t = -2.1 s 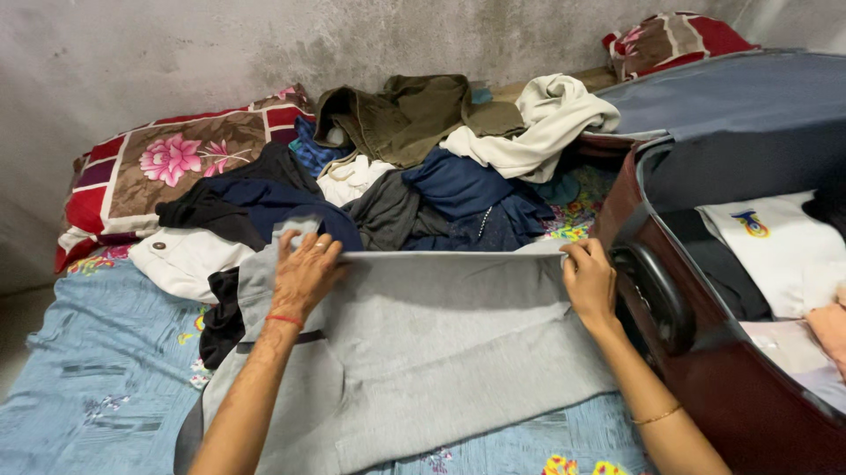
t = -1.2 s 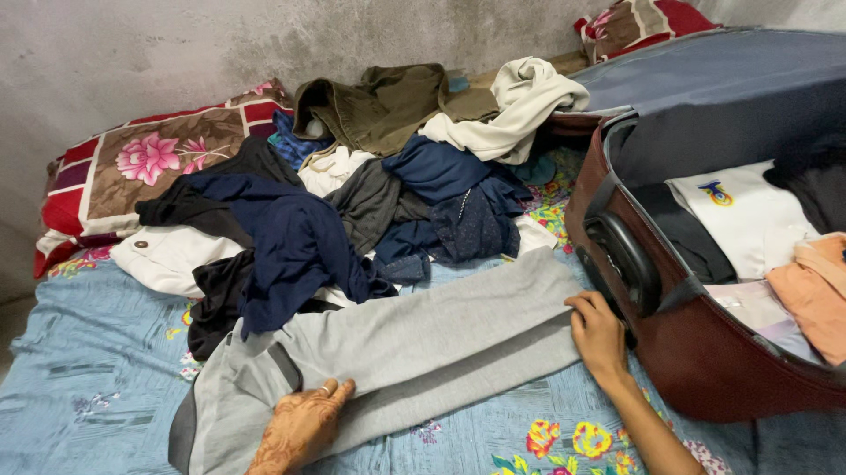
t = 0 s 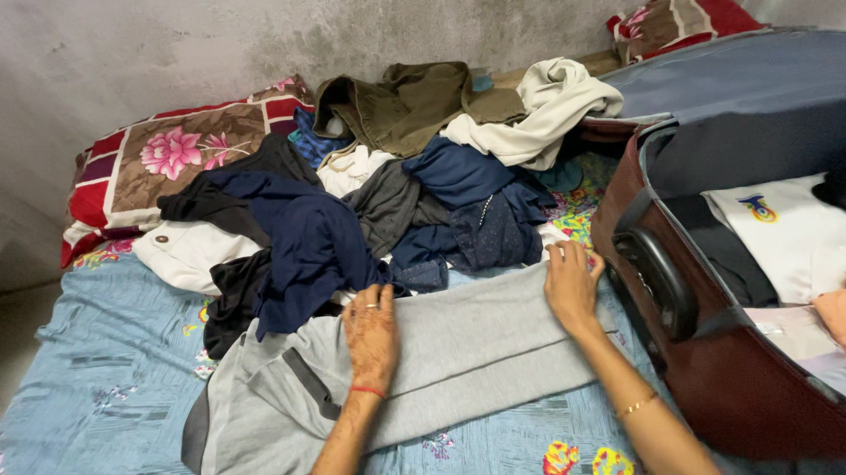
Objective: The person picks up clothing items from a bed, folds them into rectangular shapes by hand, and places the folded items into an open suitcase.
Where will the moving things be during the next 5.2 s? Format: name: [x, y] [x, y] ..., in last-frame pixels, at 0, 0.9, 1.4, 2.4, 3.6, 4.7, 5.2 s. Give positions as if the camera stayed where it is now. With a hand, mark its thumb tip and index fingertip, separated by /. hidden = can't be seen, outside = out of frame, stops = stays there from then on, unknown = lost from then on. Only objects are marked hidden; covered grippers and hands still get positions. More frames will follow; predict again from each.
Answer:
left hand: [392, 309]/[387, 288] [443, 368]/[439, 347] [215, 369]/[208, 358] [243, 338]/[239, 331] [228, 339]/[234, 314] outside/[244, 473] outside/[250, 471]
right hand: [546, 264]/[547, 248] [507, 319]/[526, 290] [372, 347]/[371, 321] [275, 363]/[284, 341] outside [291, 456]/[276, 449] outside/[282, 458]

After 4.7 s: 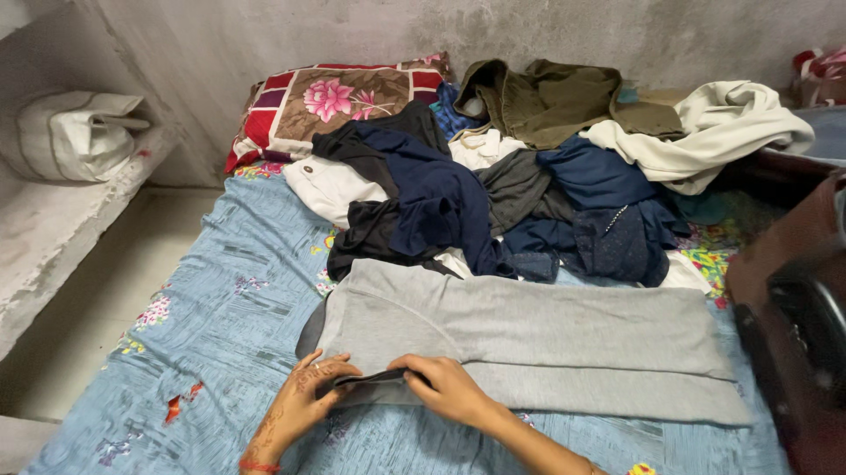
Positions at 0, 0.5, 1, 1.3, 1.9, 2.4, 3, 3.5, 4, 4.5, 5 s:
light grey sweatpants: [522, 343] [520, 344] [519, 346] [519, 347] [520, 346] [518, 345] [517, 344] [520, 347] [519, 344] [510, 346] [498, 344]
left hand: [348, 391]/[356, 377] [357, 389]/[360, 378] [358, 307]/[353, 293] [367, 254]/[367, 254] [369, 286]/[364, 281] [359, 267]/[354, 264] [346, 276]/[337, 269] [350, 279]/[340, 271] [340, 281]/[331, 268] [436, 344]/[423, 304] [451, 341]/[429, 302]
right hand: [406, 377]/[393, 366] [412, 397]/[397, 375] [436, 318]/[431, 306] [461, 275]/[461, 270] [457, 280]/[469, 276] [462, 278]/[473, 277] [361, 423]/[352, 383] [332, 418]/[320, 395] [341, 430]/[330, 405] [506, 369]/[520, 328] [652, 363]/[681, 338]

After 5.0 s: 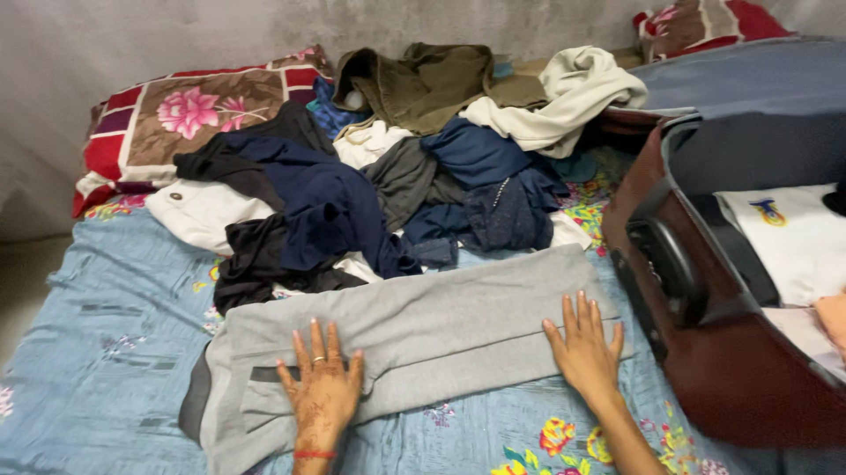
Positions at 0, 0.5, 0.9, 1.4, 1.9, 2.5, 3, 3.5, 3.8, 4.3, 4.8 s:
light grey sweatpants: [410, 346] [407, 345] [408, 341] [392, 349] [366, 359] [363, 358] [365, 357] [365, 357] [363, 357] [354, 360] [356, 362]
left hand: [361, 356]/[332, 321] [489, 369]/[472, 329] [487, 368]/[471, 327] [465, 335]/[461, 307] [415, 319]/[422, 292] [418, 331]/[398, 300] [425, 344]/[404, 313] [416, 342]/[406, 317] [419, 310]/[409, 307] [406, 280]/[398, 285] [462, 297]/[437, 267]
right hand: [550, 328]/[570, 298] [580, 310]/[613, 302] [590, 301]/[597, 300] [536, 290]/[543, 269] [448, 349]/[446, 330] [438, 354]/[443, 344] [447, 363]/[444, 336] [434, 370]/[430, 349] [458, 335]/[455, 323] [450, 333]/[468, 285] [457, 340]/[464, 292]

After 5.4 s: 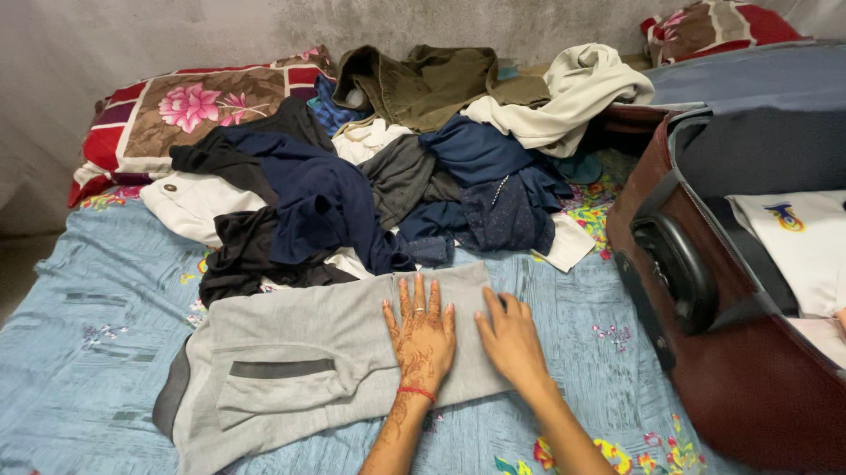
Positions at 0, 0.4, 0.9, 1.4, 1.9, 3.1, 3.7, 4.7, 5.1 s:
light grey sweatpants: [344, 359] [348, 357] [347, 357] [404, 354] [479, 352] [421, 353] [426, 350] [419, 351] [417, 350]
left hand: [451, 309]/[432, 280] [453, 309]/[434, 280] [453, 308]/[435, 281] [511, 318]/[489, 290] [583, 320]/[560, 288] [422, 282]/[459, 293] [450, 301]/[459, 299] [441, 310]/[443, 294] [436, 302]/[437, 284]
right hand: [478, 318]/[486, 290] [487, 323]/[479, 290] [483, 337]/[476, 285] [549, 341]/[534, 282] [616, 334]/[609, 276] [450, 343]/[447, 284] [497, 308]/[499, 274] [505, 429]/[485, 386] [517, 417]/[491, 385]

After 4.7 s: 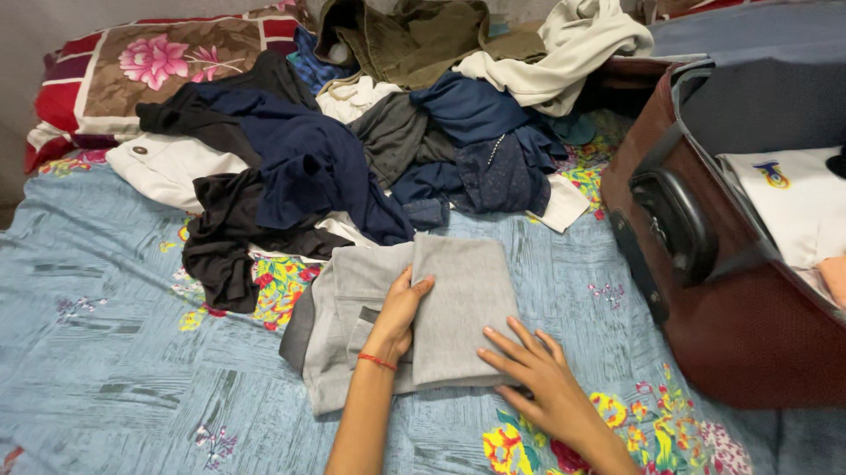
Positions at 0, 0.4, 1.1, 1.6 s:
left hand: [433, 279]/[435, 263] [428, 270]/[429, 253] [444, 296]/[416, 256] [465, 302]/[443, 269]
right hand: [501, 393]/[480, 353] [513, 381]/[487, 351] [511, 408]/[481, 351] [474, 319]/[479, 278]

